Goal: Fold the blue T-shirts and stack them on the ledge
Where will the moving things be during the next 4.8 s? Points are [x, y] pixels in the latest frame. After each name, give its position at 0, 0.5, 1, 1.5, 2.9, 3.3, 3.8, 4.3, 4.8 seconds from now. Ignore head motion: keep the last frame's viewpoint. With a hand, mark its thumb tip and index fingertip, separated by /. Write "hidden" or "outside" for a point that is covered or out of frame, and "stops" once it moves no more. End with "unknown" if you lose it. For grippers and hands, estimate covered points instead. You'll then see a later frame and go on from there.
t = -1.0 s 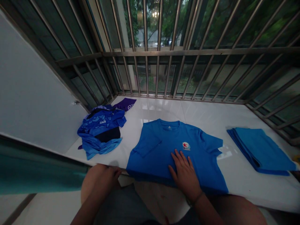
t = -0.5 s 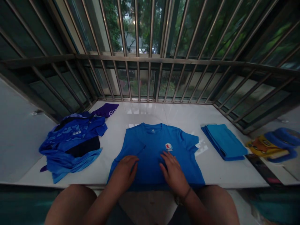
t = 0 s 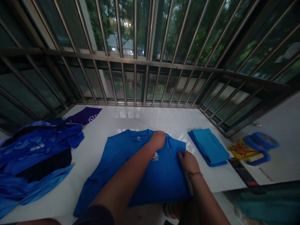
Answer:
blue T-shirt with small chest emblem: [141, 170] [143, 167] [141, 166] [144, 168] [147, 167] [145, 168] [147, 167] [146, 167] [140, 168]
left hand: [164, 139]/[166, 140] [161, 136]/[163, 134] [161, 132]/[163, 134] [163, 138]/[162, 138] [166, 139]/[165, 141] [164, 137]/[162, 138] [168, 138]/[165, 137] [168, 138]/[168, 137] [163, 136]/[163, 133]
right hand: [180, 152]/[181, 156] [180, 144]/[184, 146] [164, 168]/[161, 165] [176, 165]/[175, 160] [167, 164]/[173, 153] [168, 159]/[167, 158] [175, 167]/[170, 162] [180, 165]/[178, 162] [183, 166]/[180, 161]

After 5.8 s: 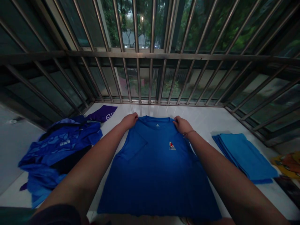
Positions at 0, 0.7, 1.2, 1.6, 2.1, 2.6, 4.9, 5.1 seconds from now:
blue T-shirt with small chest emblem: [157, 164] [157, 178] [157, 177] [157, 169] [162, 179] [161, 180] [159, 173] [158, 170]
left hand: [137, 119]/[137, 119] [122, 175]/[126, 174] [133, 146]/[132, 142] [132, 131]/[130, 130] [124, 166]/[126, 165] [125, 176]/[130, 168] [108, 169]/[121, 163] [123, 170]/[125, 163]
right hand: [174, 122]/[174, 122] [194, 182]/[195, 179] [188, 149]/[188, 148] [187, 132]/[188, 132] [203, 161]/[202, 158] [202, 174]/[199, 168] [217, 175]/[208, 174] unknown

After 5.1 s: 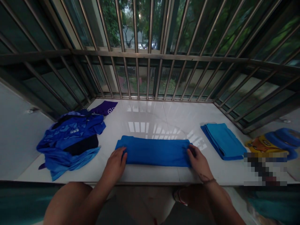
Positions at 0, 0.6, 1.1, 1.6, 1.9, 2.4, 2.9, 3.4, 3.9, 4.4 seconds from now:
blue T-shirt with small chest emblem: [155, 152] [155, 152] [155, 163] [155, 162] [156, 154] [155, 152] [154, 151] [156, 154] [162, 152] [153, 154]
left hand: [126, 152]/[127, 148] [126, 136]/[124, 137] [106, 189]/[110, 180] [106, 177]/[106, 175] [115, 147]/[113, 145] [121, 142]/[121, 139] [118, 142]/[115, 139] [132, 158]/[133, 147] [124, 150]/[129, 146] [132, 154]/[136, 148]

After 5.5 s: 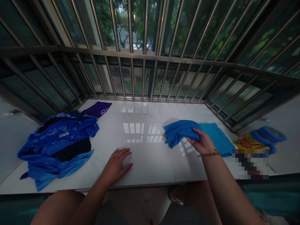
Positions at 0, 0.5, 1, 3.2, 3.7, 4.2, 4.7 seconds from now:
blue T-shirt with small chest emblem: [182, 132] [199, 135] [218, 139] stops
royal blue Yantai Marathon T-shirt: [59, 142] [59, 142] [59, 142] [138, 159] [144, 174] [139, 196] [134, 220]
left hand: [129, 163]/[131, 153] [129, 162]/[131, 156] [128, 161]/[131, 156] [12, 139]/[10, 138] [38, 153]/[29, 151] [108, 177]/[109, 166] [124, 209]/[131, 199]

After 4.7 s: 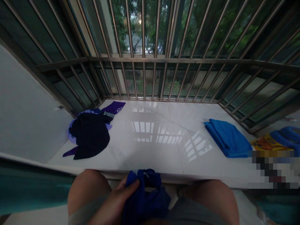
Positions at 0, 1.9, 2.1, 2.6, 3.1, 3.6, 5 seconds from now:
royal blue Yantai Marathon T-shirt: [146, 197] [176, 198] [170, 186] [179, 187] [188, 187] [182, 189] [163, 175]
left hand: [139, 180]/[144, 178] [144, 188]/[135, 189] [138, 174]/[137, 164] [143, 213]/[151, 190] [148, 194]/[144, 189] [162, 182]/[165, 177] [99, 171]/[98, 174]

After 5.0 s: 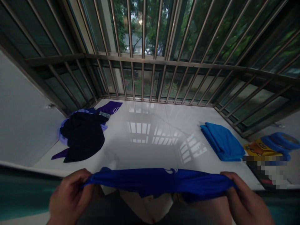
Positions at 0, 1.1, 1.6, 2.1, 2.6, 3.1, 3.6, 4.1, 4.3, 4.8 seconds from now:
royal blue Yantai Marathon T-shirt: [159, 181] [159, 148] [152, 153] [153, 153] [155, 155] [150, 153] stops
left hand: [91, 177]/[90, 181] [139, 154]/[140, 143] [130, 177]/[129, 163] [133, 138]/[128, 131] [164, 132]/[167, 128] [167, 132]/[171, 127] [169, 130]/[171, 128] [165, 128]/[165, 124] [134, 129]/[135, 126] [122, 132]/[119, 134]
right hand: [225, 183]/[218, 178] [163, 159]/[166, 148] [160, 174]/[159, 159] [183, 139]/[185, 134] [187, 138]/[188, 141] [171, 144]/[169, 144] [178, 156]/[176, 148] stops

